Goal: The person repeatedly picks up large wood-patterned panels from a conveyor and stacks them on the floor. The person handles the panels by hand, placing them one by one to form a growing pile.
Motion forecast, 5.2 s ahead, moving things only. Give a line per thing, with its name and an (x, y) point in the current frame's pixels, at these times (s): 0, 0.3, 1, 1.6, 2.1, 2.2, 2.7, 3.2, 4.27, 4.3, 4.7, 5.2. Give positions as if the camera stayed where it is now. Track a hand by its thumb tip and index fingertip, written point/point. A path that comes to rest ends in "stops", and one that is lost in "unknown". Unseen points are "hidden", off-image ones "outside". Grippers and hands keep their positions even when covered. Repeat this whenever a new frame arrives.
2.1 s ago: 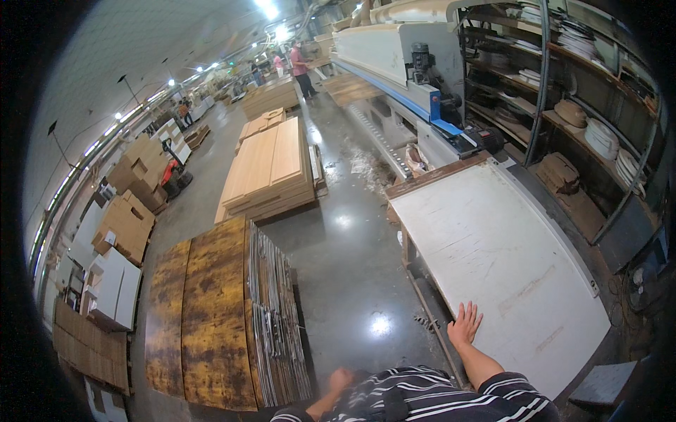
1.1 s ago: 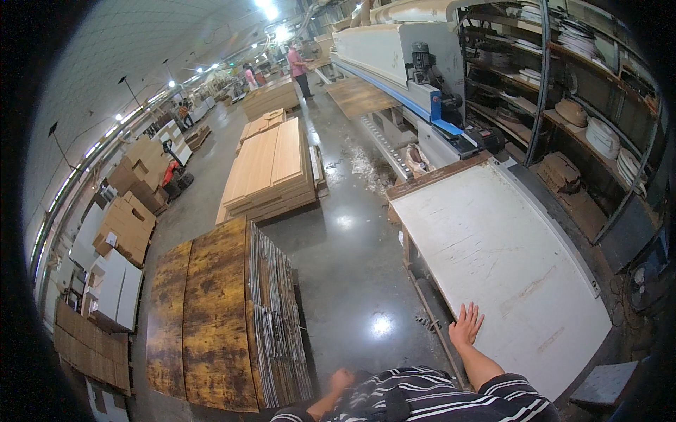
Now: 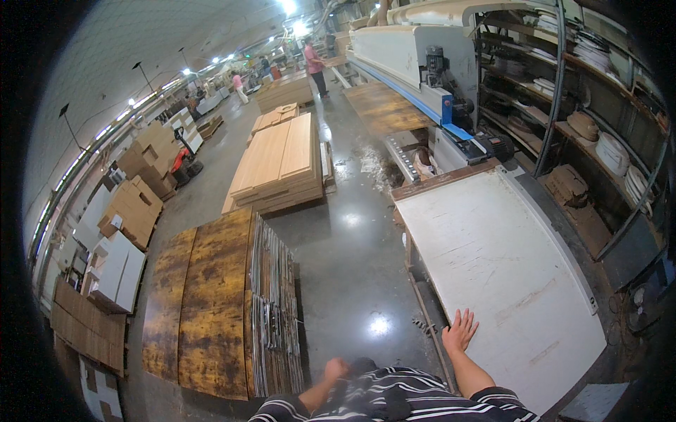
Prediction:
yellow-brown wood-patterned panel: (382, 107) (382, 107) (382, 107) (382, 107) (382, 107) (382, 107) (437, 159) (443, 201) (517, 381) (514, 396) outside hidden
left hand: (348, 367)/(345, 366) (346, 364)/(344, 363) (355, 332)/(352, 332) (341, 342)/(339, 342) (348, 364)/(347, 366) (349, 368)/(348, 370) (353, 366)/(353, 366) (343, 403)/(343, 401) outside outside (346, 412)/(350, 415) (413, 405)/(409, 413)
right hand: (448, 328)/(461, 311) (448, 329)/(461, 312) (438, 306)/(443, 298) (437, 260)/(440, 261) (447, 233)/(445, 244) (448, 236)/(445, 245) (452, 250)/(448, 258) (464, 271)/(461, 275) (489, 364)/(486, 363) (487, 372)/(484, 371) outside outside

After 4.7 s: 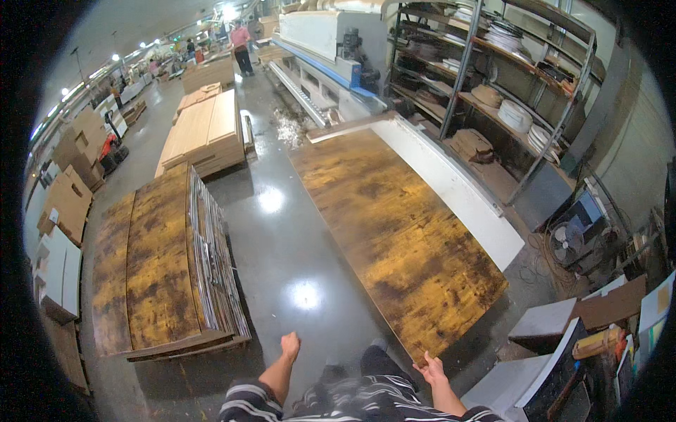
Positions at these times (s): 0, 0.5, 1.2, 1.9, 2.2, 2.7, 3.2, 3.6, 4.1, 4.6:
yellow-brown wood-patterned panel: (396, 232) (413, 303) (397, 336) (277, 359) (219, 346) (195, 305) (164, 320) (158, 310) (162, 282) (162, 278)
left hand: (295, 334)/(299, 339) (353, 305)/(353, 319) (352, 354)/(348, 364) (276, 379)/(278, 386) (226, 363)/(226, 369) outside outside (226, 413)/outside (198, 392)/(205, 402) (173, 368)/(179, 377)
right hand: (427, 353)/(426, 354) (457, 403)/(457, 403) (495, 377)/(486, 391) (448, 350)/(450, 366) (398, 360)/(394, 370) (334, 369)/(335, 380) (248, 405)/(251, 412) (280, 379)/(285, 369) (288, 347)/(292, 353) (249, 342)/(253, 347)

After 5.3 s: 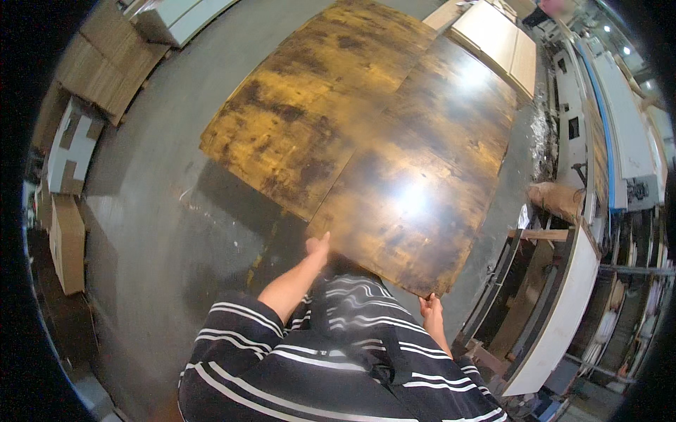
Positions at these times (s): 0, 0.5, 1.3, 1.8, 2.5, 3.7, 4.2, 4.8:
yellow-brown wood-patterned panel: (425, 166) (427, 164) (440, 160) (456, 165) stops
yellow-brown wood-patterned panel: (600, 137) (600, 137) (600, 137) (600, 137) (600, 137) (580, 286) (551, 299) (520, 327)
left hand: (324, 234)/(318, 245) (329, 224)/(321, 233) (331, 221)/(324, 227) (384, 274)/(393, 273) (441, 289)/(440, 283) (446, 300)/(443, 295) (487, 291)/(481, 283) (509, 305)/(503, 306)
right hand: (433, 294)/(430, 296) (434, 286)/(432, 286) (430, 291)/(425, 294) (350, 344)/(346, 346) (411, 360)/(407, 359) (538, 327)/(534, 328) (484, 371)/(482, 369) (451, 405)/(443, 404)

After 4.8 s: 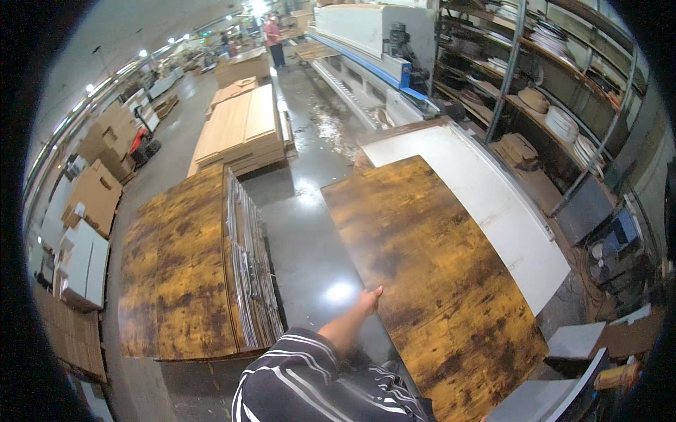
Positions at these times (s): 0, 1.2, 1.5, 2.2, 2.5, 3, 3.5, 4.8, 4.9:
yellow-brown wood-patterned panel: (433, 280) (264, 244) (231, 235) (198, 201) (183, 196) (181, 199) (194, 198) (201, 203) (201, 206)
left hand: (380, 286)/(377, 293) (244, 284)/(243, 288) (220, 273)/(219, 284) (189, 257)/(193, 268) (197, 255)/(195, 262) (252, 231)/(239, 242) (259, 236)/(244, 239) (257, 241)/(248, 248) (254, 245)/(246, 253)
right hand: (473, 406)/(469, 410) (444, 277)/(445, 291) (402, 235)/(402, 251) (299, 176)/(300, 186) (268, 194)/(273, 197) (255, 170)/(245, 166) (252, 162)/(236, 165) (246, 168)/(232, 168) (246, 169)/(231, 169)

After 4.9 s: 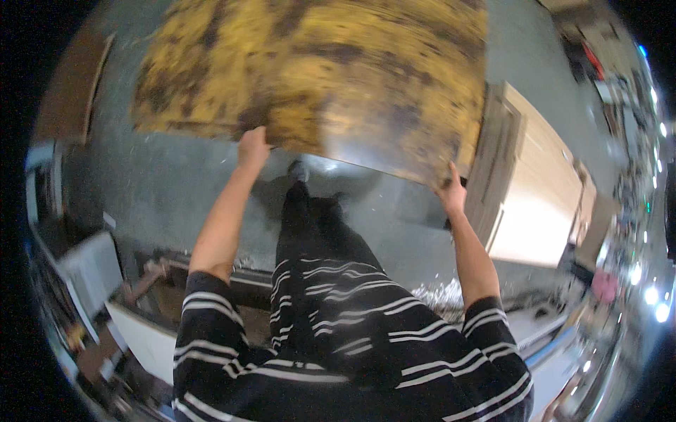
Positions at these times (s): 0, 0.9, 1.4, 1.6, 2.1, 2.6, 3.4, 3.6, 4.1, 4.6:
yellow-brown wood-patterned panel: (380, 74) (356, 57) (351, 63) (353, 59) (335, 50) outside stops
yellow-brown wood-patterned panel: (514, 372) (514, 372) (514, 372) (514, 372) (514, 372) (514, 372) (514, 372) (514, 372) (157, 332) (107, 317)
left hand: (269, 146)/(264, 128) (234, 121)/(230, 109) (234, 116)/(233, 113) (235, 118)/(235, 114) (243, 130)/(236, 124) (223, 148)/(227, 145) (185, 132)/(192, 132) (177, 149)/(183, 151) (146, 100)/(153, 98) (114, 127)/(120, 126)
right hand: (437, 188)/(453, 162) (417, 166)/(430, 141) (423, 165)/(435, 136) (419, 164)/(437, 132) (436, 164)/(441, 163) (341, 206)/(349, 209) (126, 274)/(128, 272) (105, 290)/(105, 293) (97, 260)/(96, 255) (88, 249)/(92, 247)

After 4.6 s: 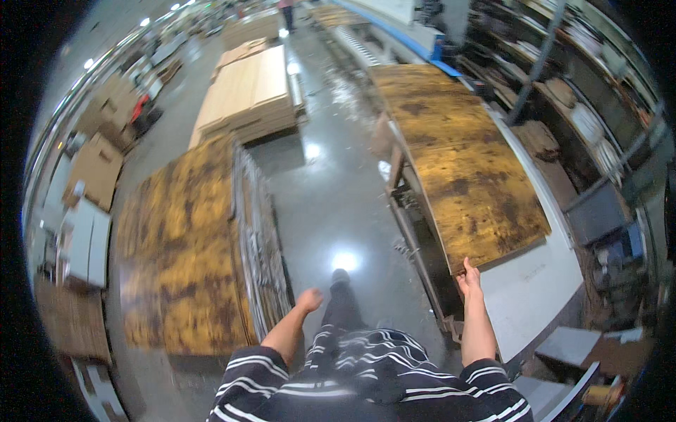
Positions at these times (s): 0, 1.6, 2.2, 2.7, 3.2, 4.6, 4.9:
yellow-brown wood-patterned panel: (463, 158) (424, 191) (322, 196) (261, 218) (234, 213) (215, 213) (214, 213)
left hand: (322, 298)/(319, 293) (396, 202)/(394, 202) (298, 233)/(299, 233) (252, 251)/(251, 251) (232, 253)/(233, 260) (204, 248)/(202, 259) (203, 249)/(199, 262)
right hand: (467, 258)/(465, 261) (540, 274)/(533, 288) (464, 198)/(461, 206) (383, 168)/(388, 174) (328, 173)/(333, 180) (283, 183)/(292, 182) (282, 183)/(291, 182)

